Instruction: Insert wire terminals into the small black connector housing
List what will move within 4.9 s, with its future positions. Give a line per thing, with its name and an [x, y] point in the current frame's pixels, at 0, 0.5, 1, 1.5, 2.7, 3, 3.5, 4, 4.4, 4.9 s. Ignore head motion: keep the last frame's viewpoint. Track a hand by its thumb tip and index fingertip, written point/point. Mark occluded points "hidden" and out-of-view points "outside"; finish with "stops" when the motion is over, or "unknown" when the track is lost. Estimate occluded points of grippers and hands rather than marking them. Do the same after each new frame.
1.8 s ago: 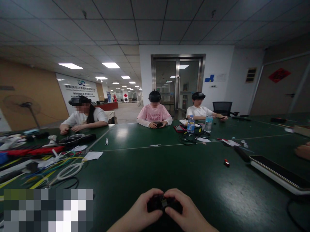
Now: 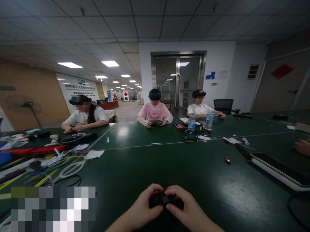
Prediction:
small metal terminal piece: [165, 200] [165, 200] [166, 200] [176, 186] [186, 177] [182, 179] [172, 192] [166, 200] [167, 201] [167, 203]
right hand: [169, 207]/[164, 196] [169, 206]/[165, 198] [168, 207]/[164, 199] [176, 190]/[174, 185] [184, 181]/[183, 174] [181, 184]/[179, 178] [173, 196]/[170, 189] [168, 207]/[164, 200] [170, 205]/[165, 200] [170, 211]/[164, 200]

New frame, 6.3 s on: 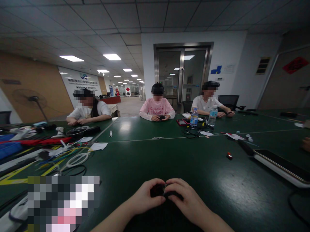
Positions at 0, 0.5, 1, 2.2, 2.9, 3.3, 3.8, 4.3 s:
right hand: [172, 196]/[164, 192] [172, 197]/[165, 190] [170, 199]/[165, 186] [170, 198]/[165, 189] stops

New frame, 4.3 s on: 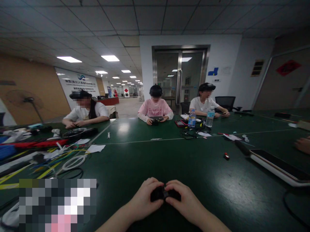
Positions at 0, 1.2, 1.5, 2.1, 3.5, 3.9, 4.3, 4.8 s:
small metal terminal piece: [166, 195] [165, 194] [165, 195] [166, 194] [165, 195] [169, 187] [183, 170] [182, 170]
right hand: [169, 200]/[164, 193] [169, 199]/[164, 193] [169, 201]/[164, 193] [169, 200]/[164, 193] [169, 199]/[164, 193] [170, 191]/[167, 184] [184, 174]/[183, 167] [182, 173]/[181, 166]

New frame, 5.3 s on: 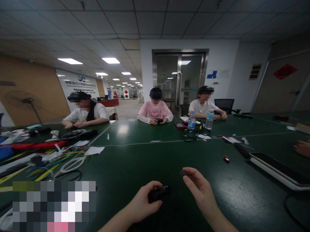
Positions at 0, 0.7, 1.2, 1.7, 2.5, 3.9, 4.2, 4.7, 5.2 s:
small metal terminal piece: [183, 173] [167, 197] [166, 195] [166, 193] [166, 192] [166, 193] [166, 193] [166, 196] [166, 197]
left hand: [161, 204]/[164, 187] [162, 206]/[165, 191] [162, 204]/[165, 189] [163, 201]/[166, 195] [162, 200]/[164, 189] [162, 199]/[164, 192] [162, 200]/[163, 191] [163, 209]/[166, 188] [163, 207]/[166, 192]
right hand: [184, 176]/[183, 170] [170, 201]/[164, 195] [172, 201]/[166, 189] [171, 197]/[165, 194] [172, 197]/[168, 194] [170, 201]/[165, 189] [168, 200]/[165, 190] [169, 201]/[166, 195] [168, 203]/[164, 194]

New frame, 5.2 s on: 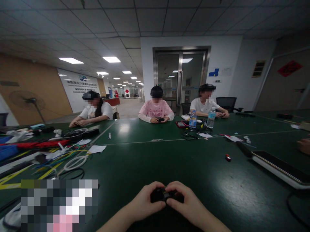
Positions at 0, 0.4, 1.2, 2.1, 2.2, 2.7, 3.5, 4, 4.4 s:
small metal terminal piece: [166, 195] [166, 196] [166, 197] [166, 196] [166, 196] [166, 196] [184, 172] [187, 170] [185, 170]
right hand: [169, 202]/[165, 193] [169, 203]/[165, 194] [169, 203]/[165, 195] [170, 202]/[165, 195] [170, 202]/[165, 195] [169, 203]/[165, 195] [185, 175]/[183, 169] [189, 171]/[187, 165] [187, 172]/[185, 167]

